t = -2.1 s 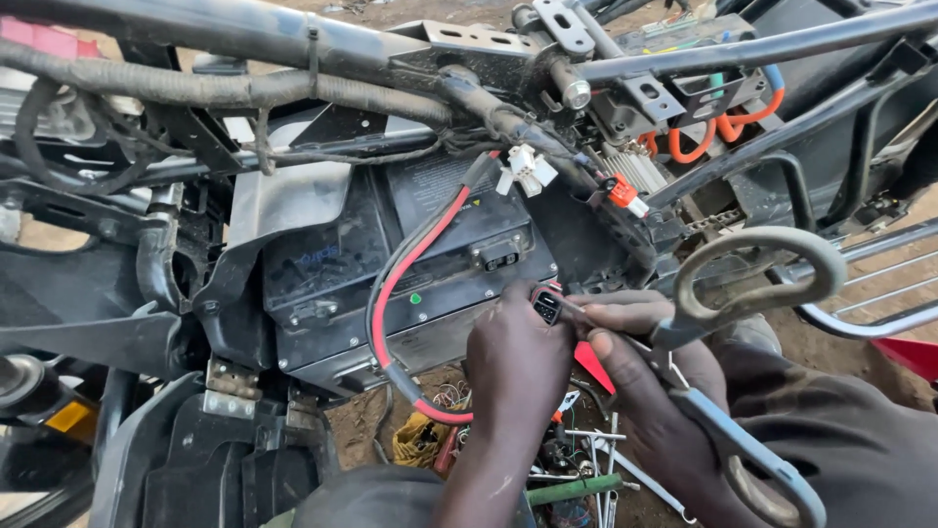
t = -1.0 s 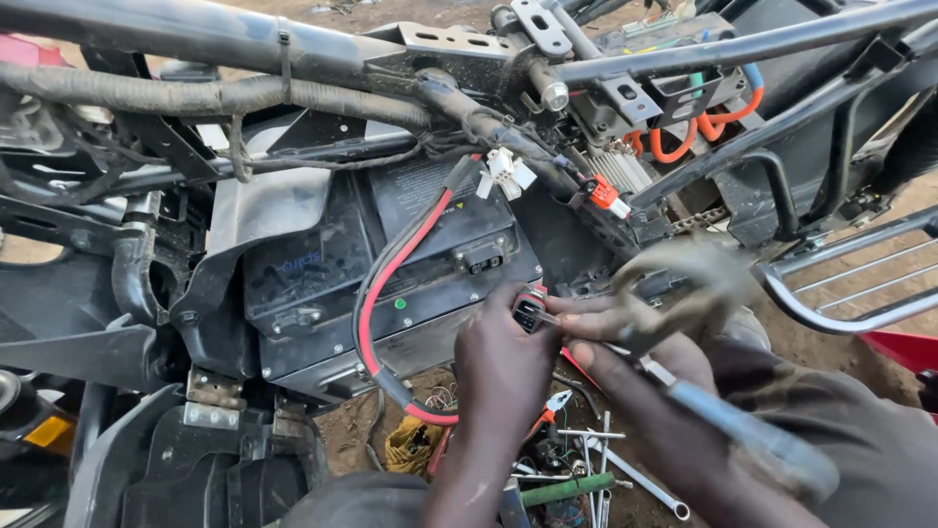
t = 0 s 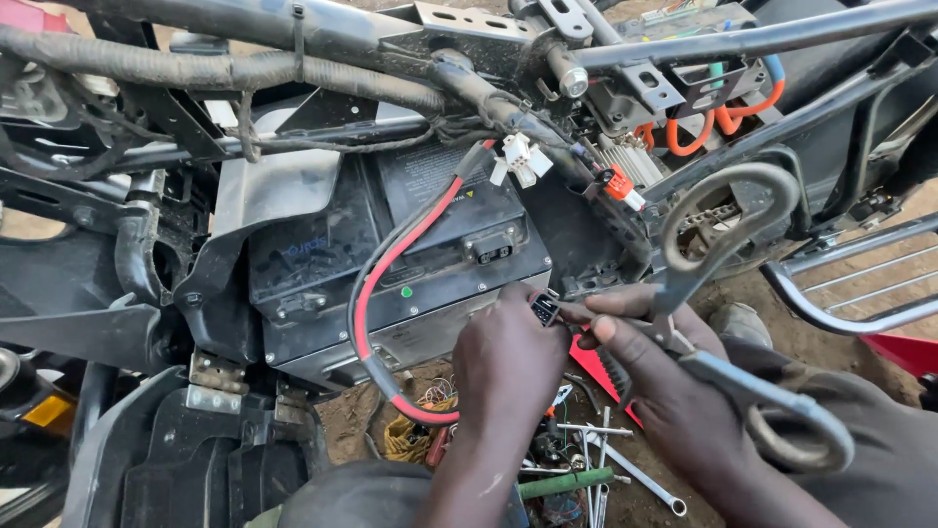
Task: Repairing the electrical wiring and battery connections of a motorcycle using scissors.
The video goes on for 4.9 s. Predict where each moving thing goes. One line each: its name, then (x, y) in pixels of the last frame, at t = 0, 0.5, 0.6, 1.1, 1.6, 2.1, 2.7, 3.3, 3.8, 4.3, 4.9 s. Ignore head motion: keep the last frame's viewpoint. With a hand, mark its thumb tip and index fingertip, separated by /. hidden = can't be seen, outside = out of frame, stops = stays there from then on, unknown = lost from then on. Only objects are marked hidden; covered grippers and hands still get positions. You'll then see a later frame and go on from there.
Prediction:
grey-handled scissors: (668, 334) (653, 344) (653, 343) (657, 344) (662, 345) (667, 333) (683, 340) (636, 361) (641, 359) (615, 365) (640, 365)
red and black battery cable with black plug: (372, 367) (371, 367) (371, 365) (372, 366) (372, 365) (366, 362) (343, 345) stops
left hand: (563, 319)/(535, 294) (557, 315)/(535, 298) (556, 316)/(538, 294) (558, 318)/(546, 303) (555, 318)/(546, 304) (566, 341)/(562, 328) (542, 408)/(566, 345) (525, 384)/(530, 376) (521, 381)/(533, 371) (527, 378)/(538, 371) (521, 375)/(532, 364)
right hand: (601, 327)/(597, 305) (590, 339)/(581, 318) (592, 338)/(583, 319) (594, 338)/(585, 319) (599, 338)/(593, 316) (600, 340)/(592, 315) (615, 366)/(600, 351) (585, 373)/(574, 362) (585, 369)/(578, 365) (584, 372)/(569, 365) (582, 363)/(571, 369)

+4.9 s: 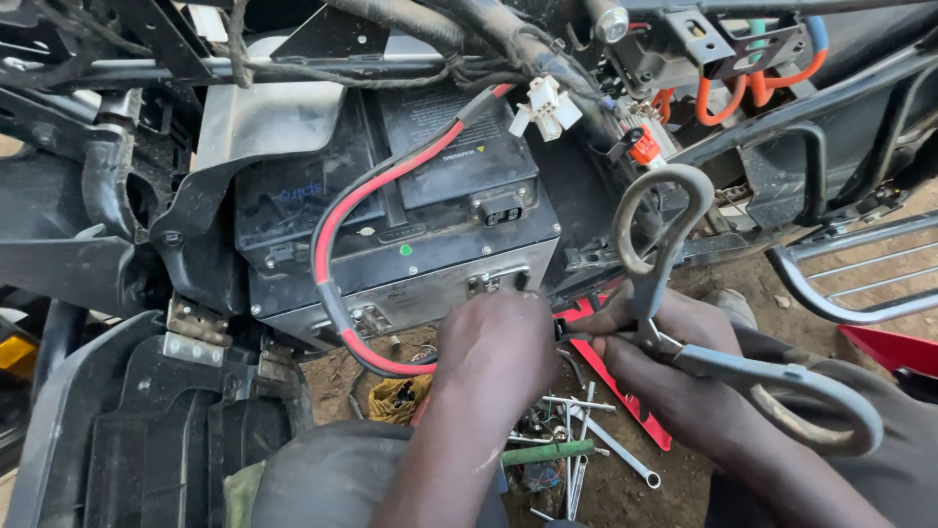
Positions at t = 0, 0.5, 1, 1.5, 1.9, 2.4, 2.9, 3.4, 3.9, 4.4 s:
grey-handled scissors: (652, 339) (626, 341) (629, 340) (632, 341) (622, 342) (624, 341) (628, 340) (627, 336) (636, 330) (637, 322)
left hand: (521, 344)/(532, 334) (528, 355)/(529, 351) (524, 353)/(532, 343) (523, 352)/(528, 350) (528, 360)/(529, 360) (539, 360)/(530, 361) (539, 361)/(531, 360) (532, 357)/(528, 360) (525, 353)/(532, 347) (529, 345)/(535, 336)

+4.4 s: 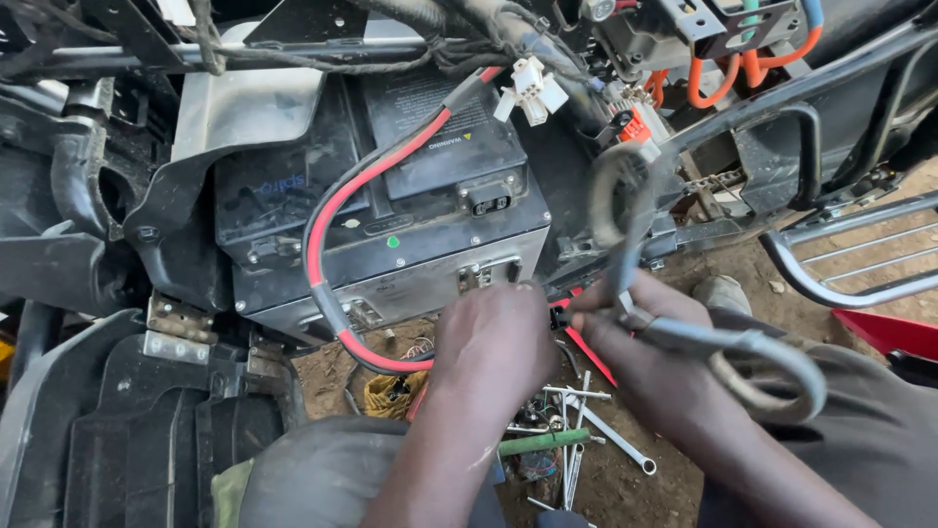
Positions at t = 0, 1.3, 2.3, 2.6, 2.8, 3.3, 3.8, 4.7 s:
grey-handled scissors: (629, 311) (616, 316) (622, 312) (655, 309) (629, 314) (617, 312) (652, 302) (633, 311)
left hand: (520, 336)/(527, 327) (537, 336)/(533, 319) (542, 348)/(533, 325) (526, 334)/(530, 323) (536, 335)/(537, 322) (541, 339)/(536, 333) (536, 335)/(535, 327) (537, 346)/(538, 341)
right hand: (578, 319)/(576, 318) (578, 313)/(580, 325) (585, 316)/(597, 332) (608, 311)/(603, 327) (588, 312)/(599, 332) (576, 315)/(587, 333) (604, 303)/(602, 316) (586, 315)/(600, 334)

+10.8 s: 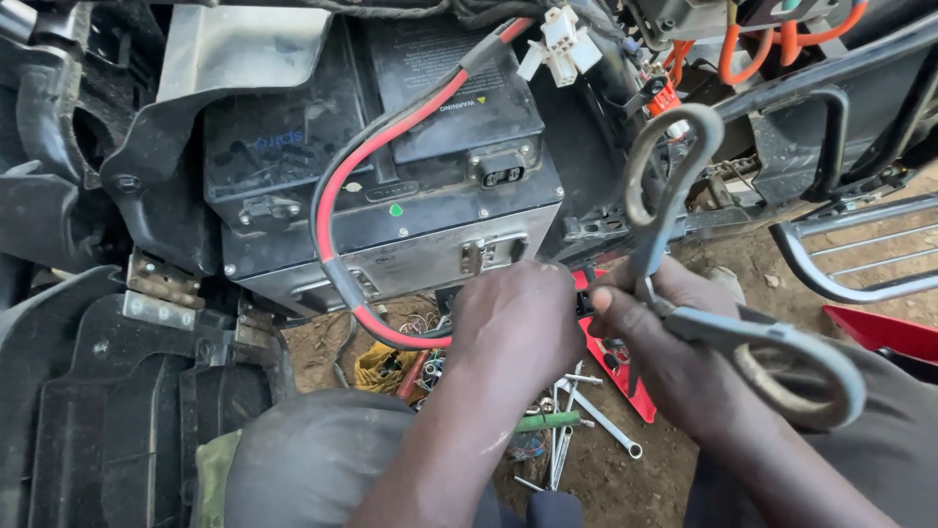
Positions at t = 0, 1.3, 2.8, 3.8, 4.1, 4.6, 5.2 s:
grey-handled scissors: (652, 301) (789, 281) (623, 252) (537, 308) (645, 241) (752, 215) (677, 244)
red and black battery cable with black plug: (340, 277) (345, 276) (331, 263) (306, 253) (271, 189) (299, 188) (291, 187)
left hand: (542, 324)/(550, 326) (538, 315)/(552, 302) (528, 344)/(523, 322) (492, 282)/(514, 291) (501, 285)/(485, 258) (583, 276)/(574, 262) (563, 276)/(543, 266)
right hand: (599, 293)/(608, 314) (712, 243)/(684, 304) (610, 290)/(594, 270) (537, 319)/(534, 318) (587, 278)/(610, 300) (725, 188)/(662, 211) (613, 279)/(604, 240)

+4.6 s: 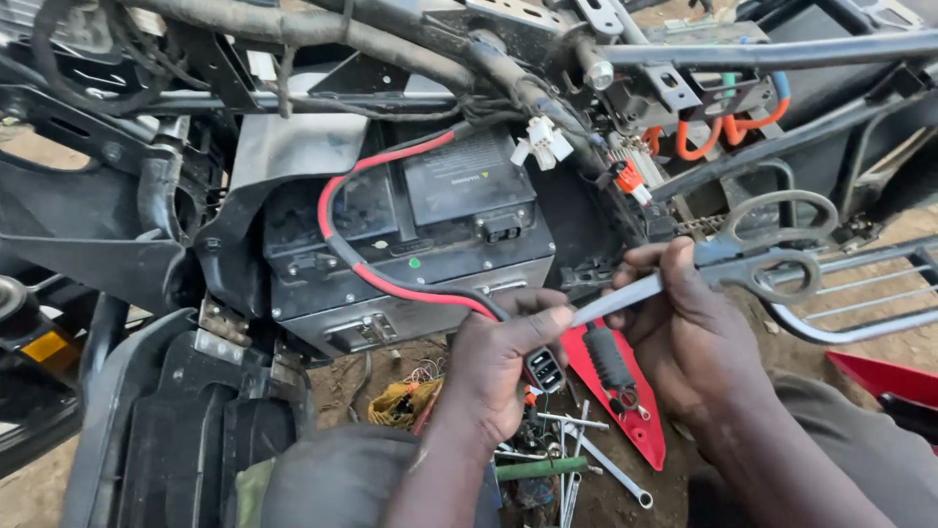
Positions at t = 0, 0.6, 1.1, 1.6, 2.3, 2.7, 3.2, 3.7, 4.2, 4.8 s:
grey-handled scissors: (703, 267) (647, 291) (656, 301) (658, 363) (633, 369) (640, 364) (653, 352) (631, 366) (624, 378) (622, 386)
red and black battery cable with black plug: (342, 248) (335, 247) (333, 242) (318, 232) (327, 241) stops
left hand: (569, 318)/(563, 306) (555, 318)/(537, 310) (562, 318)/(541, 310) (519, 289)/(505, 293) (540, 302)/(524, 303) (540, 300)/(525, 299) (540, 301)/(524, 301) (540, 305)/(522, 306) stops
right hand: (681, 246)/(633, 264) (595, 320)/(588, 288) (597, 316)/(590, 308) (577, 362)/(584, 373) (563, 370)/(569, 378) (568, 364)/(561, 369) (575, 355)/(563, 353) (560, 366)/(554, 369) (555, 371)/(557, 375) (558, 372)/(546, 370)

